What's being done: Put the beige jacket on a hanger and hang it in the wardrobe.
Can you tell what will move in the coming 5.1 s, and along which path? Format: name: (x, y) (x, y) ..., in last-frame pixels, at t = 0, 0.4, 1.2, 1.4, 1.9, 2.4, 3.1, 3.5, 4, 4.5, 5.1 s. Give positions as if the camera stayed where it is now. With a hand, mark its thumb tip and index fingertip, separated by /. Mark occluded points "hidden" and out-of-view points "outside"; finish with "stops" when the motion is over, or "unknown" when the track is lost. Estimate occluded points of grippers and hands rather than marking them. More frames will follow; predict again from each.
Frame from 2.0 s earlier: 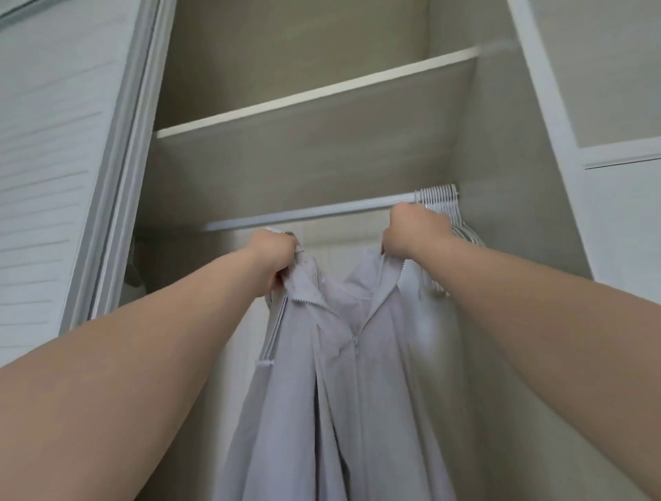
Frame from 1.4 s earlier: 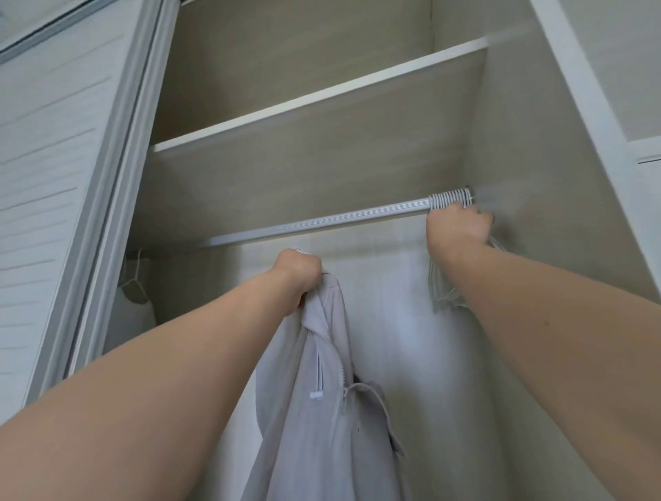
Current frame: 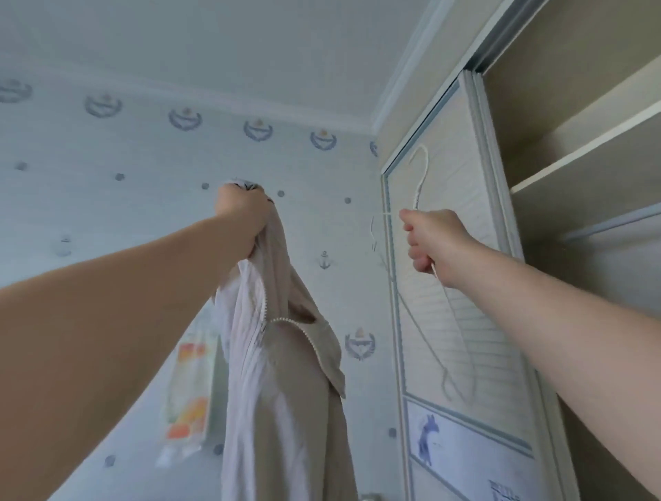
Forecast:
beige zip jacket: (281, 367) outside hidden hidden hidden hidden hidden hidden hidden hidden hidden
white wire hanger: (421, 274) (211, 300) hidden hidden hidden hidden hidden hidden hidden hidden hidden
left hand: (256, 195)/(259, 198) (25, 187)/(10, 184) unknown
right hand: (401, 222)/(411, 220) (230, 235)/(216, 238) unknown

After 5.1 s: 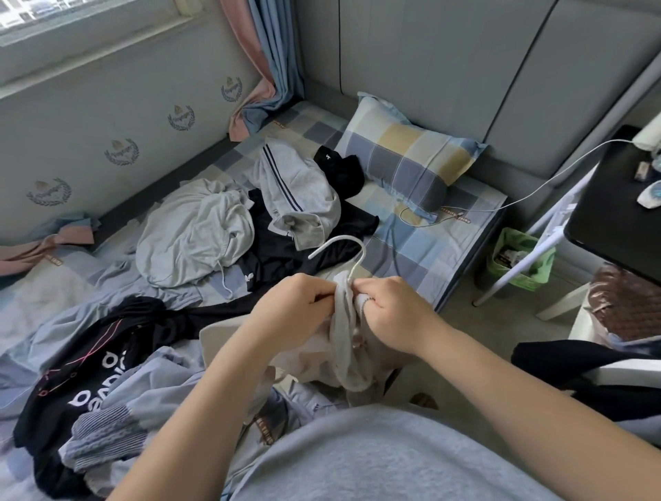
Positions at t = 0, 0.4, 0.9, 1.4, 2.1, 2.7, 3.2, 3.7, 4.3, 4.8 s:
beige zip jacket: (341, 351) (346, 342) (355, 324) (357, 317) (359, 316) (354, 308) (356, 278) (355, 282) (358, 300) (357, 289)
white wire hanger: (351, 279) (360, 269) (377, 262) (357, 228) (365, 226) (316, 218) (316, 197) (355, 211) (347, 199) (321, 195)
left hand: (330, 299)/(318, 315) (353, 290)/(338, 286) (287, 219)/(303, 200) (304, 209)/(325, 211) (334, 238)/(333, 234) (273, 227)/(285, 217) (278, 213)/(289, 203) (311, 215)/(321, 208) (300, 204)/(310, 195) (276, 202)/(284, 196)
right hand: (363, 296)/(357, 315) (352, 286)/(358, 273) (374, 259)/(392, 285) (352, 222)/(368, 244) (361, 225)/(357, 229) (445, 258)/(450, 260) (455, 224)/(455, 232) (435, 200)/(422, 215) (424, 226)/(415, 239) (506, 180)/(488, 209)

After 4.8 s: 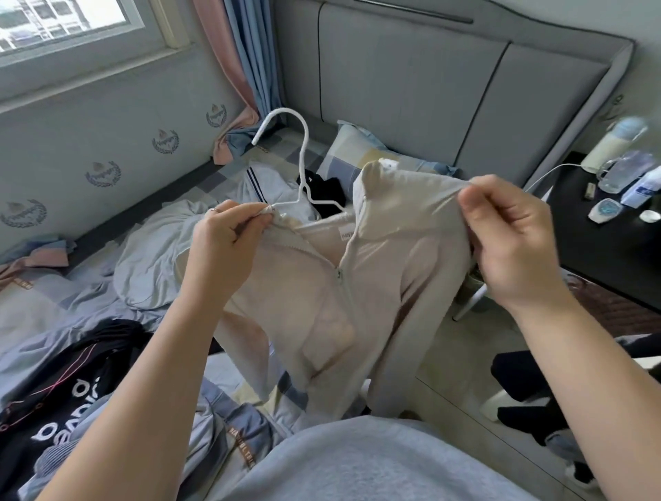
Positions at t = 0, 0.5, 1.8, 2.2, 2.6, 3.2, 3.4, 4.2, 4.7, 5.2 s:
beige zip jacket: (341, 289) (334, 305) (327, 293) (332, 289) (349, 291) (508, 332) (639, 408) outside outside outside
white wire hanger: (306, 207) (317, 201) (328, 223) (339, 210) (352, 213) (513, 210) (646, 257) outside outside outside
left hand: (264, 213)/(272, 208) (270, 201)/(279, 194) (269, 180)/(278, 179) (293, 206)/(290, 217) (308, 208)/(304, 209) (458, 208)/(465, 206) (578, 256)/(577, 277) outside outside outside
right hand: (462, 187)/(450, 212) (424, 227)/(408, 241) (377, 253)/(399, 277) (395, 242)/(408, 267) (421, 239)/(418, 259) outside outside outside outside outside

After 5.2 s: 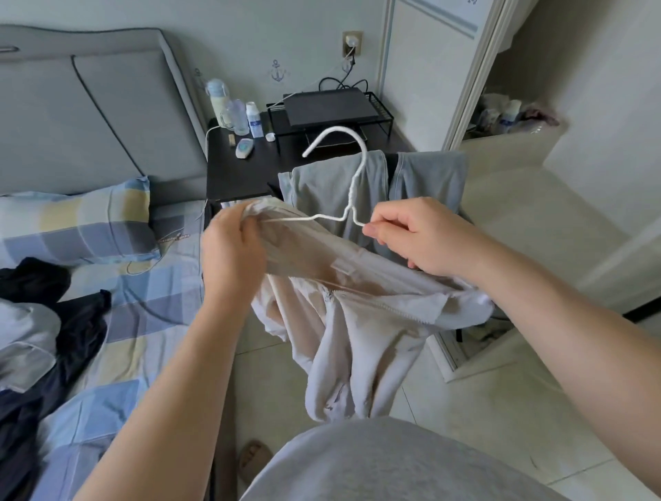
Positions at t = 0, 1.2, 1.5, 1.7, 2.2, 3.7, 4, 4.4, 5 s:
beige zip jacket: (346, 310) (317, 294) (316, 298) (316, 301) (318, 319) (350, 329) (344, 330) (341, 319) (328, 298)
white wire hanger: (349, 222) (300, 194) (287, 192) (262, 215) (287, 252) (356, 258) (362, 239) (351, 226) (300, 198)
left hand: (239, 219)/(258, 213) (246, 217)/(251, 233) (238, 218)/(244, 221) (252, 223)/(248, 247) (282, 242)/(275, 271) (231, 224)/(237, 223) (298, 233)/(302, 226) (279, 228)/(287, 225) (238, 210)/(244, 200)
right hand: (364, 225)/(385, 247) (434, 226)/(429, 221) (430, 226)/(430, 229) (420, 233)/(419, 240) (460, 179)/(449, 185) (373, 255)/(396, 274) (374, 246)/(394, 271) (384, 234)/(395, 259) (428, 233)/(441, 234)

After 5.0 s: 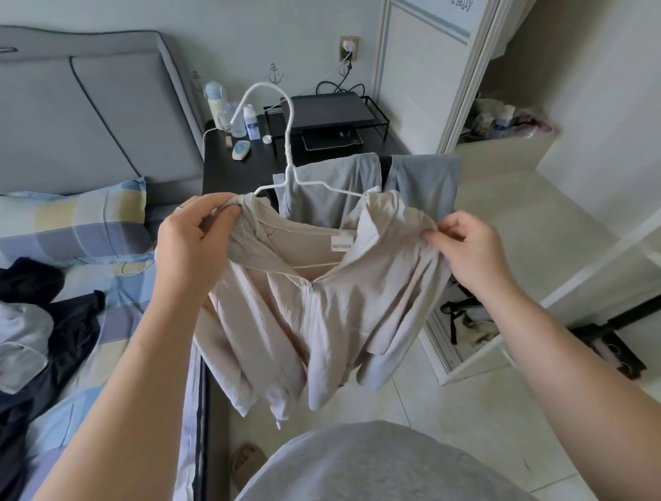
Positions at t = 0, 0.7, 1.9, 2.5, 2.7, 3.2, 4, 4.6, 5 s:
beige zip jacket: (320, 294) (327, 290) (345, 322) (335, 303) (323, 301) (323, 300) (349, 304) (345, 307) (333, 302)
white wire hanger: (294, 196) (297, 187) (333, 212) (325, 210) (315, 199) (303, 189) (330, 196) (357, 197) (366, 200)
left hand: (233, 207)/(239, 197) (239, 202)/(245, 191) (317, 216)/(330, 216) (280, 211)/(292, 214) (272, 204)/(284, 210) (256, 195)/(269, 201) (285, 206)/(302, 212) (237, 213)/(258, 212) (222, 185)/(241, 187)
right hand: (421, 232)/(433, 233) (414, 209)/(405, 203) (381, 232)/(383, 253) (420, 189)/(425, 209) (406, 191)/(391, 196) (422, 210)/(417, 227) (336, 199)/(337, 215) (362, 184)/(370, 201) (374, 194)/(375, 201)

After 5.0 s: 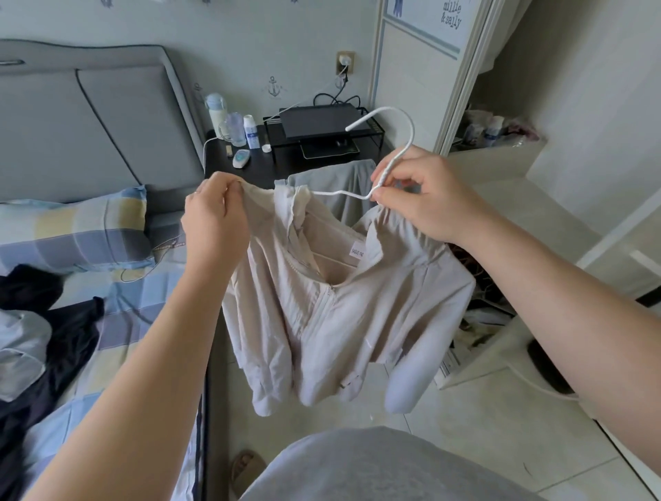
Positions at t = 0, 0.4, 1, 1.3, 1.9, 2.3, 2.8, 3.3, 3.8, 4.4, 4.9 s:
beige zip jacket: (336, 294) (359, 300) (481, 283) (534, 227) (535, 89) outside outside outside outside outside outside
white wire hanger: (366, 198) (383, 204) (538, 181) (619, 111) outside outside outside outside outside outside outside
left hand: (231, 186)/(248, 188) (310, 208)/(312, 218) (460, 176)/(455, 167) (529, 159)/(532, 149) (570, 41)/(573, 37) outside outside outside outside outside outside
right hand: (373, 193)/(374, 200) (402, 204)/(393, 190) (592, 227)/(605, 261) (645, 159)/(623, 196) outside outside outside outside outside outside outside

